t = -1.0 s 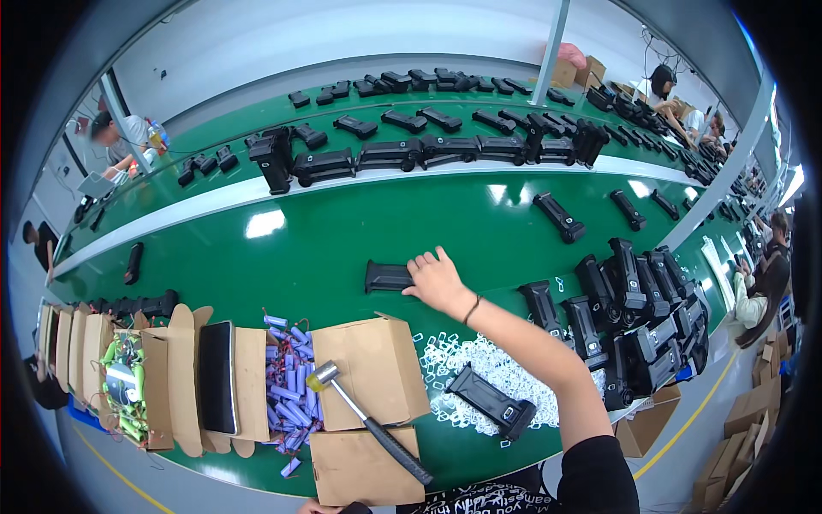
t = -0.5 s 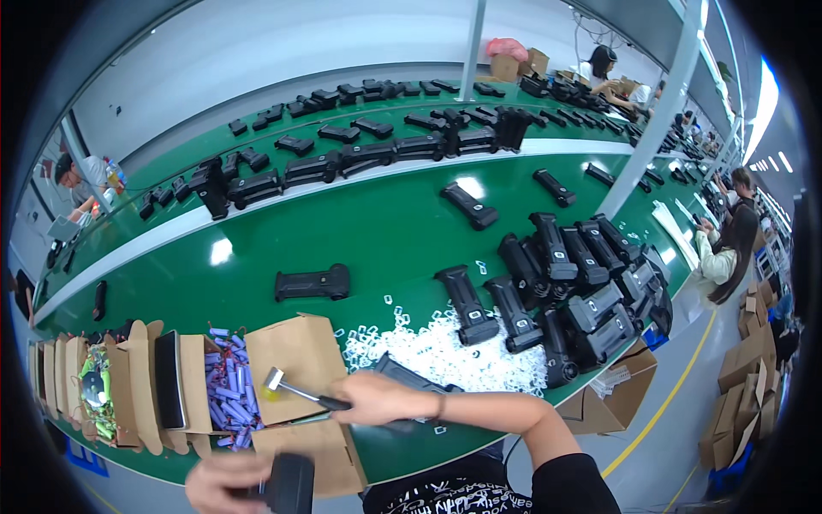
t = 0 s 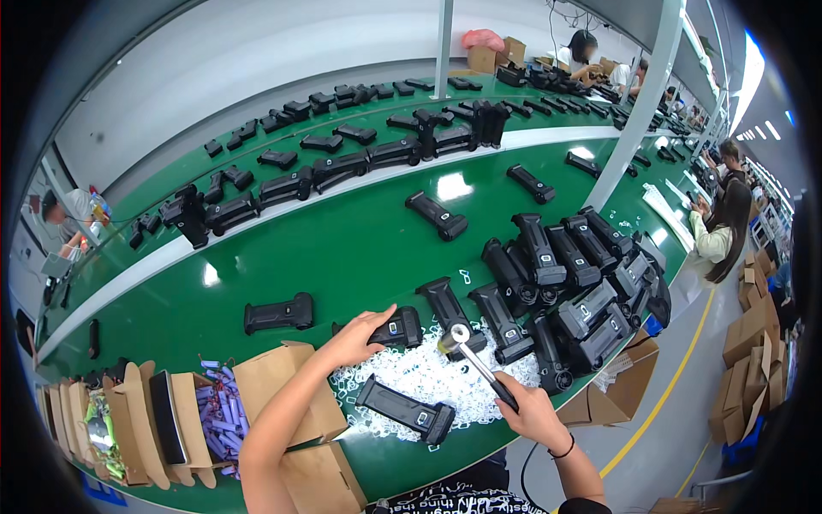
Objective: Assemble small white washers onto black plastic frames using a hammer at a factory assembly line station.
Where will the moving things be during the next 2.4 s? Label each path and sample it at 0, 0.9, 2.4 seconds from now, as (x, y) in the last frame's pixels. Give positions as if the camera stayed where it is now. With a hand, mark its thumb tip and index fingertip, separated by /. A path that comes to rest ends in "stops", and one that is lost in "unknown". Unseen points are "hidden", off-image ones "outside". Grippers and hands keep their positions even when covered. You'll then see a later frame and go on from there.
hammer with yellow tip and black grip: (483, 369) (423, 294) (447, 282)
black plastic frame: (379, 332) (380, 327) (317, 291)
left hand: (382, 350)/(394, 301) (391, 335)/(389, 330) (407, 412)/(423, 389)
right hand: (497, 402)/(497, 372) (448, 328)/(440, 288) (467, 313)/(466, 276)

